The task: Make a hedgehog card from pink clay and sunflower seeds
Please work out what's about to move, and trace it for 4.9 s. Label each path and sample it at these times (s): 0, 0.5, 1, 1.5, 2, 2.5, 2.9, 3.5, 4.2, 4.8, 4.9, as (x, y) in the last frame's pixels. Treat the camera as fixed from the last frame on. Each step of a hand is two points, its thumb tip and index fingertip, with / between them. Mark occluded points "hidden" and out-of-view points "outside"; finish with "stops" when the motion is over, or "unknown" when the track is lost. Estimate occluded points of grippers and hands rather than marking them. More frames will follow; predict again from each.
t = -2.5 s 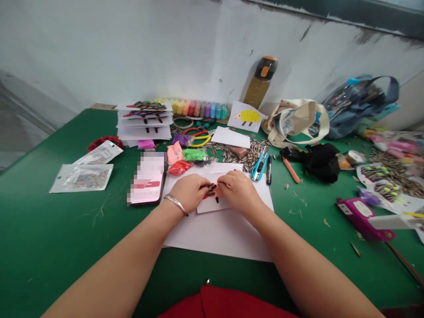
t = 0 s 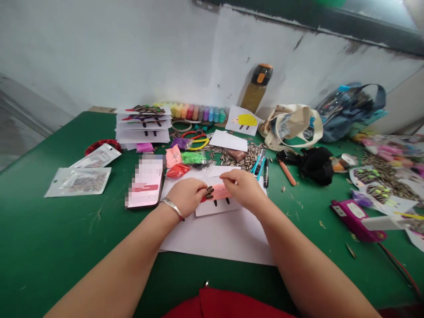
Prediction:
striped sunflower seed: hidden hidden (227, 158) (222, 168) (216, 183) (216, 184) (221, 184) (214, 192) stops
left hand: (206, 189)/(204, 199) (204, 186)/(205, 194) (206, 185)/(206, 194) (221, 185)/(222, 186) (222, 187)/(219, 194) (220, 186)/(217, 194) (218, 181)/(215, 188) (208, 180)/(210, 183) stops
right hand: (228, 179)/(218, 179) (227, 162)/(221, 164) (232, 162)/(228, 163) (218, 185)/(214, 191) (220, 184)/(218, 188) (222, 189)/(215, 188) (227, 183)/(223, 187) (222, 192)/(217, 198) (219, 190)/(215, 197) (222, 189)/(223, 198) (222, 191)/(223, 199)

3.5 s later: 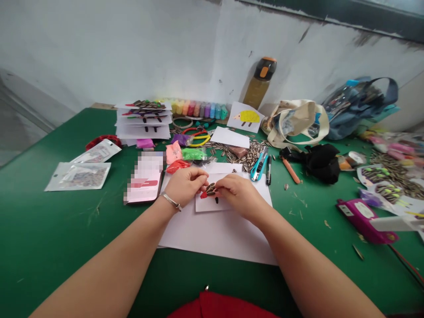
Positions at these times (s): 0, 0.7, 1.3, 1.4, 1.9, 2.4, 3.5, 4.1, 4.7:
left hand: (208, 177)/(209, 179) (207, 179)/(210, 182) (206, 179)/(210, 181) (206, 179)/(210, 182) (206, 180)/(210, 182) (206, 180)/(210, 184) (208, 169)/(206, 175) (213, 175)/(213, 178) (212, 174)/(217, 177)
right hand: (222, 189)/(217, 195) (219, 187)/(215, 194) (222, 186)/(223, 195) (222, 188)/(223, 196) (219, 190)/(222, 197) (220, 189)/(222, 198) (236, 170)/(235, 176) (237, 172)/(234, 174) (217, 178)/(209, 180)

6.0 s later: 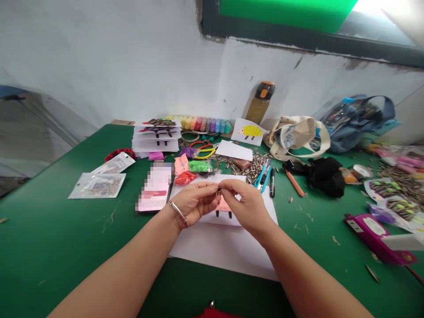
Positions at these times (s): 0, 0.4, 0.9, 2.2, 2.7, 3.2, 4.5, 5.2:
striped sunflower seed: (219, 189) (233, 183) (240, 223) (223, 204) (221, 205) (220, 206) stops
left hand: (217, 187)/(220, 186) (214, 186)/(215, 185) (209, 185)/(212, 181) (214, 193)/(216, 192) (212, 193)/(216, 194) (211, 193)/(215, 195) stops
right hand: (226, 191)/(218, 191) (237, 184)/(234, 183) (245, 223)/(242, 224) (228, 202)/(223, 209) (226, 204)/(219, 208) (226, 206)/(216, 208) (226, 207)/(226, 214) (225, 208)/(224, 214)

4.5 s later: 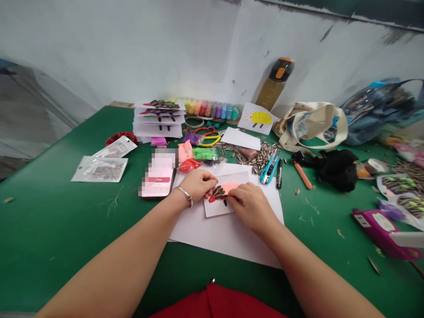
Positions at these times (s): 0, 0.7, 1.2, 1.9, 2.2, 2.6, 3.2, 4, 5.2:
left hand: (216, 183)/(219, 186) (216, 183)/(219, 186) (216, 183)/(219, 186) (216, 184)/(219, 186) (216, 183)/(219, 186) (218, 179)/(220, 183) (224, 181)/(231, 187) (222, 175)/(223, 181) (227, 177)/(227, 174)
right hand: (230, 196)/(229, 202) (229, 197)/(227, 203) (229, 200)/(223, 201) (226, 208)/(218, 207) (229, 207)/(219, 204) (236, 197)/(226, 193) (218, 192)/(219, 195) (228, 181)/(222, 181) (228, 186)/(219, 176)

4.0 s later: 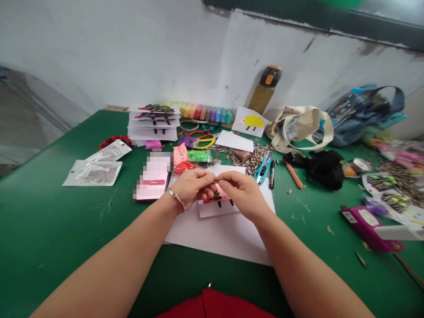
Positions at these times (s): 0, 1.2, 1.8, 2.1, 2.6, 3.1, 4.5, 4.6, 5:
left hand: (216, 176)/(216, 182) (220, 178)/(221, 175) (212, 181)/(213, 184) (210, 182)/(211, 188) (211, 182)/(212, 189) (210, 182)/(212, 189) (209, 187)/(214, 195) stops
right hand: (221, 182)/(215, 182) (221, 187)/(213, 178) (227, 182)/(222, 177) (225, 182)/(221, 185) (225, 184)/(225, 192) stops

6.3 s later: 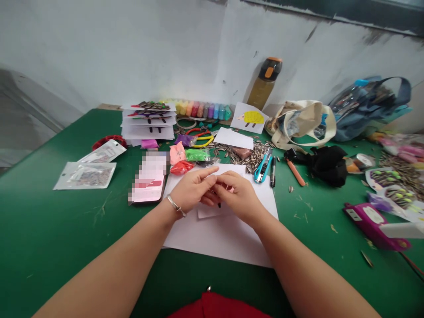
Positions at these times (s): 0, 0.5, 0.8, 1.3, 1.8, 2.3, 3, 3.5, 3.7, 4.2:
striped sunflower seed: hidden hidden hidden (218, 180) (223, 186) (219, 188) stops
left hand: (216, 176)/(218, 168) (222, 173)/(229, 178) (224, 179)/(220, 193) (220, 180)/(218, 189) (208, 181)/(209, 185) (210, 186)/(205, 194) (213, 187)/(205, 195) stops
right hand: (217, 184)/(210, 189) (219, 181)/(216, 181) (223, 183)/(219, 192) (221, 182)/(218, 181) (228, 185)/(225, 191) (224, 187)/(224, 193) (222, 187)/(224, 194) (225, 188)/(226, 198) (225, 188)/(225, 197) (234, 182)/(232, 189)

